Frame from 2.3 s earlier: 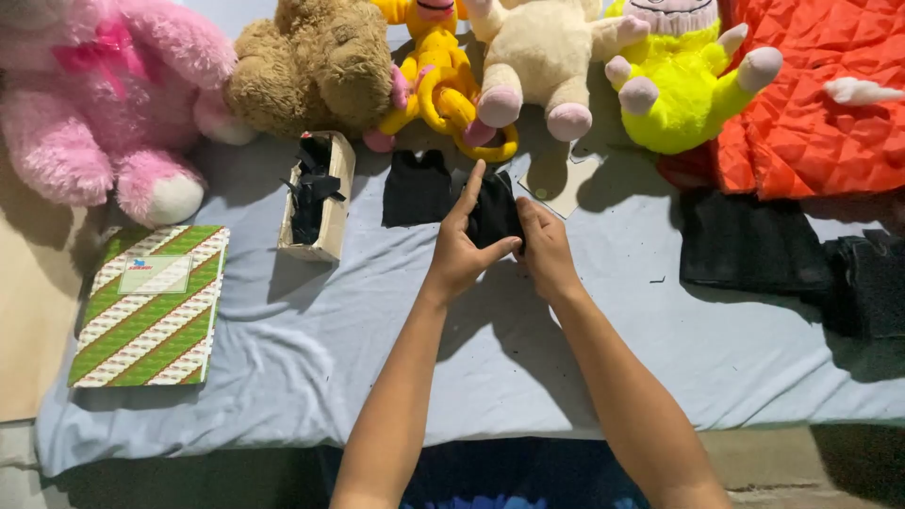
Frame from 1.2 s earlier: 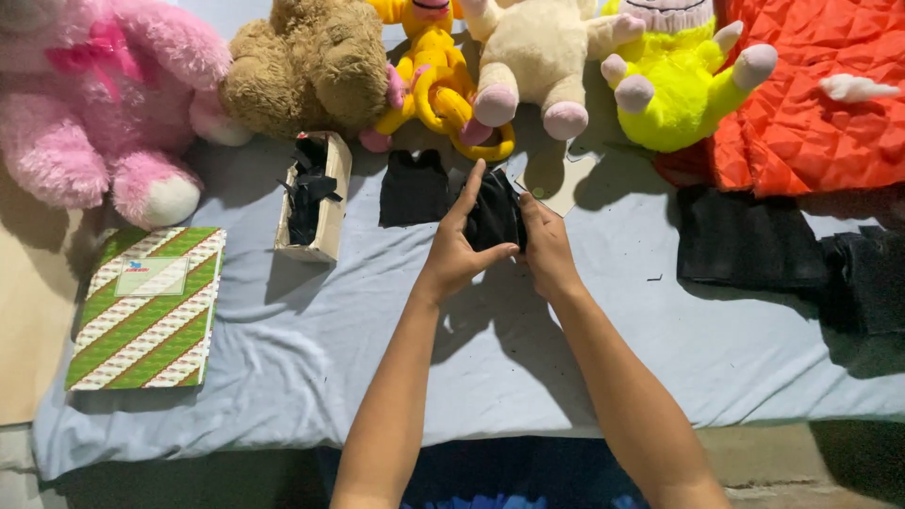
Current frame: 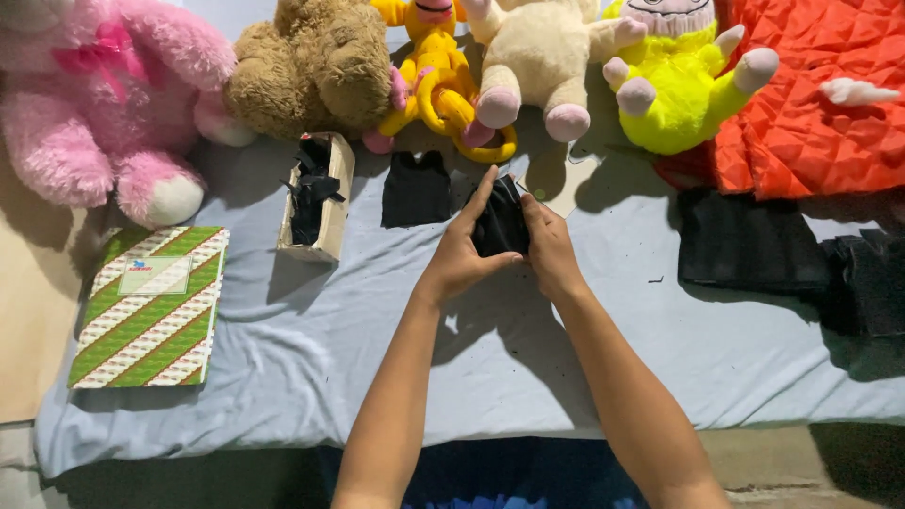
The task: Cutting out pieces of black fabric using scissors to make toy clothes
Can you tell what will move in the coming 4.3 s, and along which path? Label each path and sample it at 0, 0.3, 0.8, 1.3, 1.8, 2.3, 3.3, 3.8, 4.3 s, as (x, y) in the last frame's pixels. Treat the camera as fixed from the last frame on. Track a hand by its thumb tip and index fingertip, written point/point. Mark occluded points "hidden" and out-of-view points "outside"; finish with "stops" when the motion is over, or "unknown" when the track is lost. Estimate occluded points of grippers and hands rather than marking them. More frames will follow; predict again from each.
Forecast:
black thread snip scissors: (523, 219) (522, 219) (523, 221) (525, 221) (529, 218) (548, 200) (565, 204) (542, 206) (541, 205)
left hand: (524, 260)/(496, 166) (523, 260)/(493, 167) (523, 263)/(496, 168) (522, 264)/(497, 169) (527, 262)/(500, 167) (529, 276)/(508, 175) (497, 206)/(514, 196) (492, 203)/(499, 215) (482, 207)/(481, 172)
right hand: (523, 186)/(504, 218) (521, 187)/(506, 220) (526, 196)/(516, 227) (528, 196)/(514, 226) (531, 191)/(516, 221) (521, 197)/(523, 207) (536, 205)/(537, 215) (512, 211)/(519, 218) (516, 211)/(518, 215)

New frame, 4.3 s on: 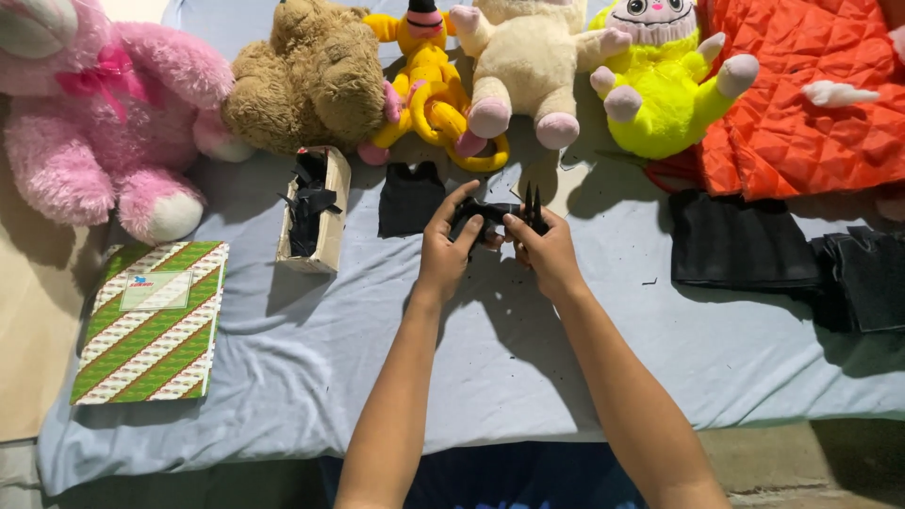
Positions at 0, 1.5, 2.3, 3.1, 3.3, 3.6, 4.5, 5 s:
small black fabric piece: (485, 218) (448, 208) (490, 256) (462, 224) (466, 221) (473, 222) stops
black thread snip scissors: (533, 211) (495, 242) (538, 210) (510, 236) stops
left hand: (475, 215)/(473, 180) (458, 205)/(450, 183) (489, 235)/(504, 213) (471, 214)/(461, 184) (485, 222)/(469, 182) (495, 230)/(478, 182) stops
right hand: (509, 217)/(511, 221) (499, 215)/(477, 251) (509, 216)/(511, 218) (509, 212)/(493, 240) (508, 209)/(496, 244) (505, 213)/(500, 248) (509, 211)/(497, 232) (511, 212)/(502, 235)

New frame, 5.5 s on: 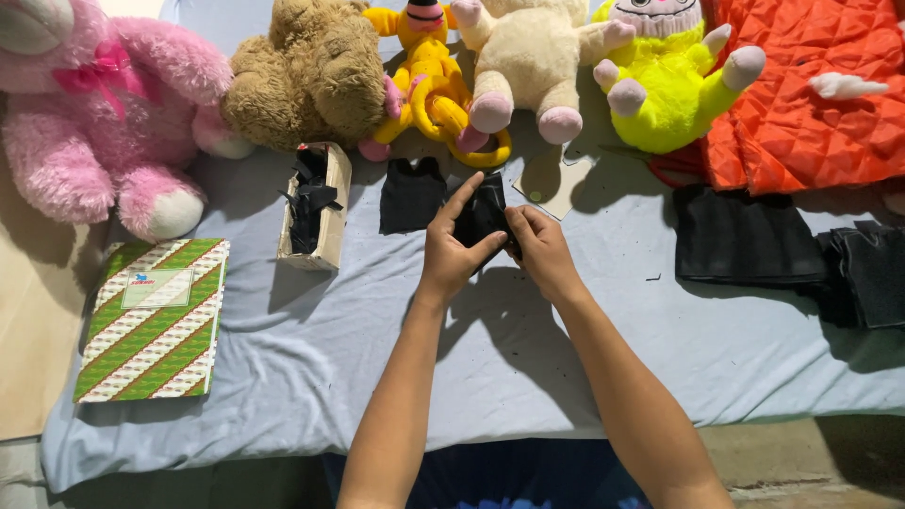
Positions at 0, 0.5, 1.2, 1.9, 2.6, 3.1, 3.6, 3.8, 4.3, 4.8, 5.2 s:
small black fabric piece: (482, 215) (484, 218) (488, 223) (495, 223) (498, 226) (485, 223) (521, 229) (568, 194) (479, 218) (481, 210) (467, 206)
black thread snip scissors: (511, 238) (514, 234) (515, 233) (520, 229) (545, 214) (565, 202) (568, 201) (594, 196) (545, 206) stops
left hand: (509, 235)/(480, 173) (506, 234)/(477, 172) (517, 241)/(488, 174) (519, 246)/(489, 174) (526, 254)/(496, 175) (508, 248)/(475, 167) (503, 239)/(493, 210) (505, 231)/(518, 245) (460, 200)/(461, 209) (469, 200)/(466, 189) (457, 193)/(460, 192)
right hand: (512, 208)/(503, 230) (518, 204)/(508, 232) (518, 203)/(510, 233) (521, 202)/(511, 229) (522, 199)/(509, 223) (560, 179)/(542, 199) (550, 193)/(564, 214) (584, 185)/(581, 196) (515, 214)/(526, 223) (516, 210)/(520, 207) (519, 206)/(519, 197)

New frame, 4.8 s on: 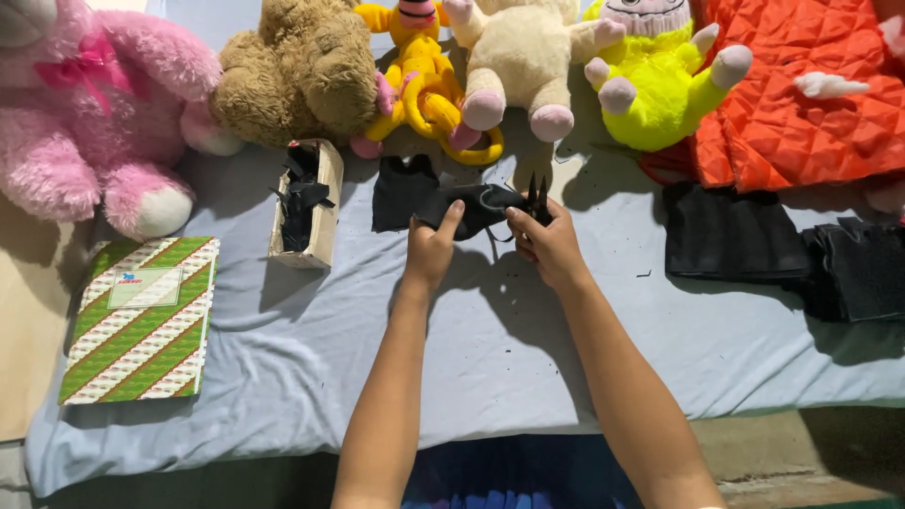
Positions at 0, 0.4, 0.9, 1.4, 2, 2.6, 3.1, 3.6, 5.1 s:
small black fabric piece: (474, 208) (460, 204) (450, 195) stops
black thread snip scissors: (537, 201) (536, 201) (510, 236) (495, 237) (498, 231) (500, 232) (498, 233) (500, 233) (504, 239)
left hand: (462, 198)/(459, 186) (450, 191)/(453, 190) (475, 204)/(456, 176) (472, 207)/(450, 179) (481, 208)/(460, 180) (480, 209)/(458, 180) (485, 209)/(463, 179) (487, 210)/(468, 181) (487, 220)/(465, 182)
right hand: (508, 208)/(512, 205) (511, 204)/(512, 195) (506, 202)/(493, 243) (495, 207)/(484, 246) (500, 202)/(488, 236) (500, 202)/(489, 236) (499, 206)/(490, 233) (503, 201)/(490, 220) (500, 213)/(493, 208)

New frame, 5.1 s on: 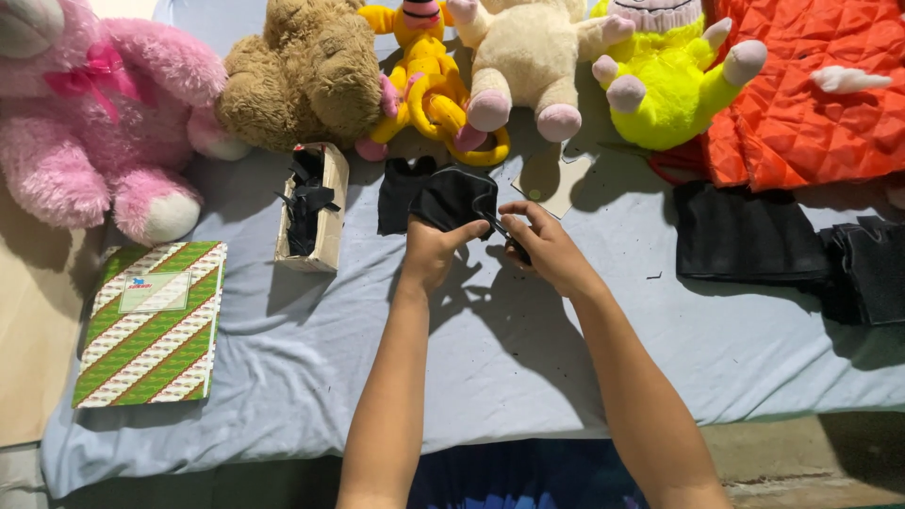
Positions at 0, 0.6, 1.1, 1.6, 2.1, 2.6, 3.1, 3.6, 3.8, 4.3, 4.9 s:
left hand: (492, 222)/(470, 184) (492, 234)/(483, 192) stops

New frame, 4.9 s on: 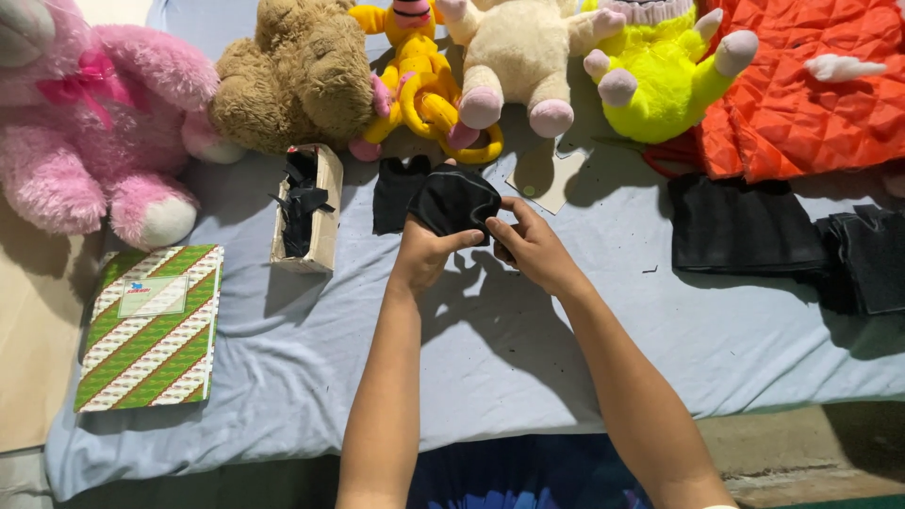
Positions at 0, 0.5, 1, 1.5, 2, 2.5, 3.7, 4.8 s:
small black fabric piece: (454, 199) (453, 198) (461, 199) (463, 199) (461, 198) (461, 197) (496, 229) (493, 229)
black thread snip scissors: (502, 246) (503, 244) (499, 242) (501, 241) (505, 236) (520, 208) (539, 201) (527, 205)
left hand: (485, 231)/(469, 173) (483, 222)/(463, 170) (491, 228)/(475, 184) (490, 227)/(473, 187) (487, 227)/(474, 183) (482, 235)/(469, 195) (464, 205)/(464, 161) (457, 200)/(469, 176)
right hand: (493, 220)/(484, 208) (497, 215)/(487, 204) (493, 218)/(486, 207) (494, 214)/(487, 204) (502, 209)/(490, 202) (494, 206)/(495, 212) (514, 204)/(511, 199) (500, 212)/(500, 211)

